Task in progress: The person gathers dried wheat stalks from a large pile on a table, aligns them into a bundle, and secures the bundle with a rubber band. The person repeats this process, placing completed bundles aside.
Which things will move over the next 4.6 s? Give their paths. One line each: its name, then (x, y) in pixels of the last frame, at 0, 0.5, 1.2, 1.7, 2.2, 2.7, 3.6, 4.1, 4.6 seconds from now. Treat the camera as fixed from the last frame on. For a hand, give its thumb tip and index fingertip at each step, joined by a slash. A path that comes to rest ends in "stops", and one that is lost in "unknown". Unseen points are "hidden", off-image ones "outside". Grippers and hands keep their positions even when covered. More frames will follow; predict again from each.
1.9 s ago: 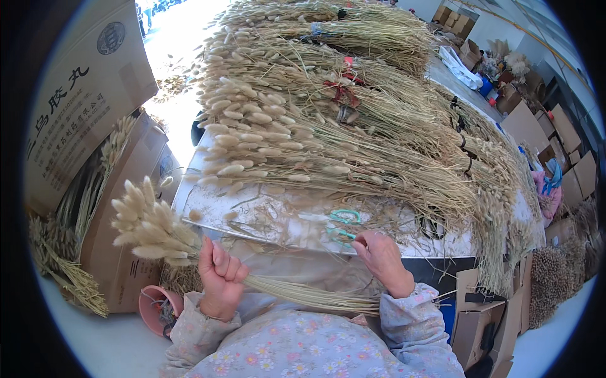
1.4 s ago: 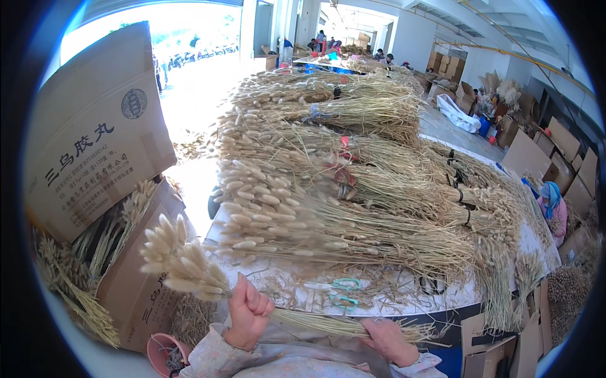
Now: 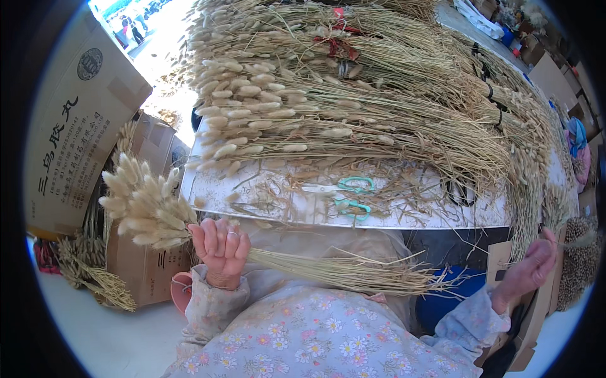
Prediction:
bundle of dried bunny-tail grass: (180, 227) (195, 236) (211, 223) (221, 225) (220, 219) (218, 221) (225, 233) stops
left hand: (188, 221)/(209, 252) (206, 238)/(233, 268) (223, 207)/(236, 238) (237, 211)/(248, 243) (234, 207)/(244, 235) (231, 207)/(240, 232) (244, 217)/(255, 246) (245, 218)/(254, 248) (240, 221)/(251, 251)
right hand: (548, 242)/(541, 232) (401, 259)/(403, 232) (379, 266)/(380, 260) (436, 200)/(438, 197) (486, 223)/(483, 228) (550, 197)/(551, 198) (333, 177)/(338, 174) (357, 195)/(361, 190) (385, 162)/(388, 166)

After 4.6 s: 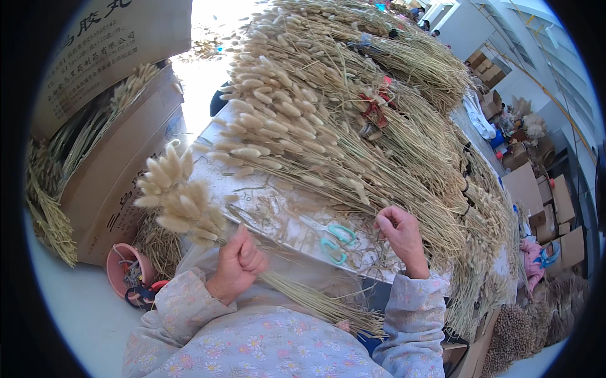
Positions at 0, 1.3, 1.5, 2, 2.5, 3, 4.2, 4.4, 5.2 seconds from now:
bundle of dried bunny-tail grass: (214, 232) (207, 221) (210, 217) (222, 225) (225, 223) (225, 227) (218, 226) (216, 224) (210, 233)
left hand: (238, 224)/(238, 257) (228, 216)/(245, 220) (235, 215)/(251, 220) (256, 229)/(272, 242) (266, 238)/(285, 214) (270, 247)/(291, 217) (245, 225)/(267, 234) (235, 221)/(258, 230) (235, 229)/(238, 255)
right hand: (378, 220)/(378, 223) (321, 271)/(321, 268) (362, 287)/(366, 286) (347, 275)/(355, 250) (322, 269)/(319, 264) (307, 264)/(308, 263) (287, 274)/(282, 263) (276, 272)/(278, 263) (335, 231)/(337, 223)

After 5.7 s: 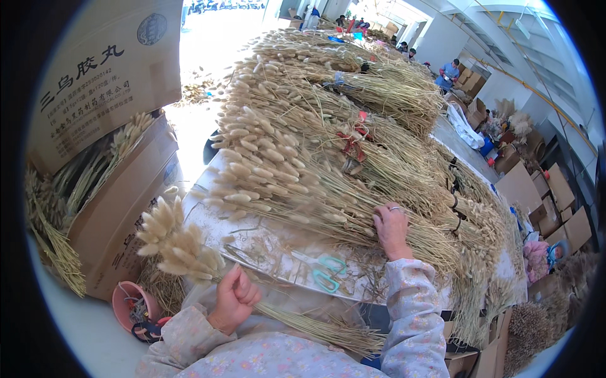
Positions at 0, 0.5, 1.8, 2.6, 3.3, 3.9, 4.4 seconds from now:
bundle of dried bunny-tail grass: (212, 267) (212, 267) (216, 249) (221, 244) (225, 250) (235, 253) (256, 255)
left hand: (234, 266)/(238, 288) (234, 264)/(238, 287) (245, 248)/(254, 252) (248, 242)/(257, 245) (261, 254)/(257, 272) (267, 255)/(258, 276) (290, 265)/(277, 284)
right hand: (376, 216)/(378, 212) (390, 211)/(392, 207) (305, 287)/(299, 288) (382, 335)/(384, 334) (293, 299)/(289, 296) (302, 300)/(300, 292) (292, 315)/(293, 297)

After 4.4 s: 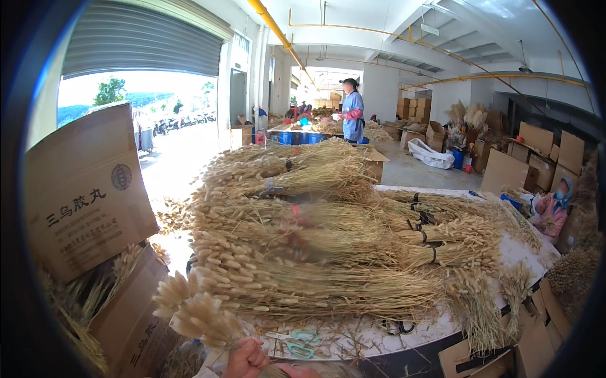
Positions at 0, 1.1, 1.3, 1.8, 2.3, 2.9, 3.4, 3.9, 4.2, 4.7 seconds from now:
bundle of dried bunny-tail grass: (229, 335) (232, 340) (234, 337) (238, 336) (243, 331) (237, 345) (239, 346) (220, 348) stops
left hand: (252, 338)/(247, 353) (254, 342)/(260, 341) (254, 339)/(259, 339) (259, 335)/(264, 338) (267, 335)/(278, 339) (252, 346)/(267, 338) (254, 343)/(267, 339) (239, 345)/(248, 347) (239, 348)/(248, 350) (238, 345)/(247, 340)
right hand: outside/(275, 366) outside/(282, 373) (287, 377)/(280, 371) (290, 377)/(285, 368) outside/(297, 361) (295, 370)/(293, 367) (284, 372)/(285, 370) (320, 295)/(320, 293) (311, 284)/(311, 279) (274, 311)/(271, 308)

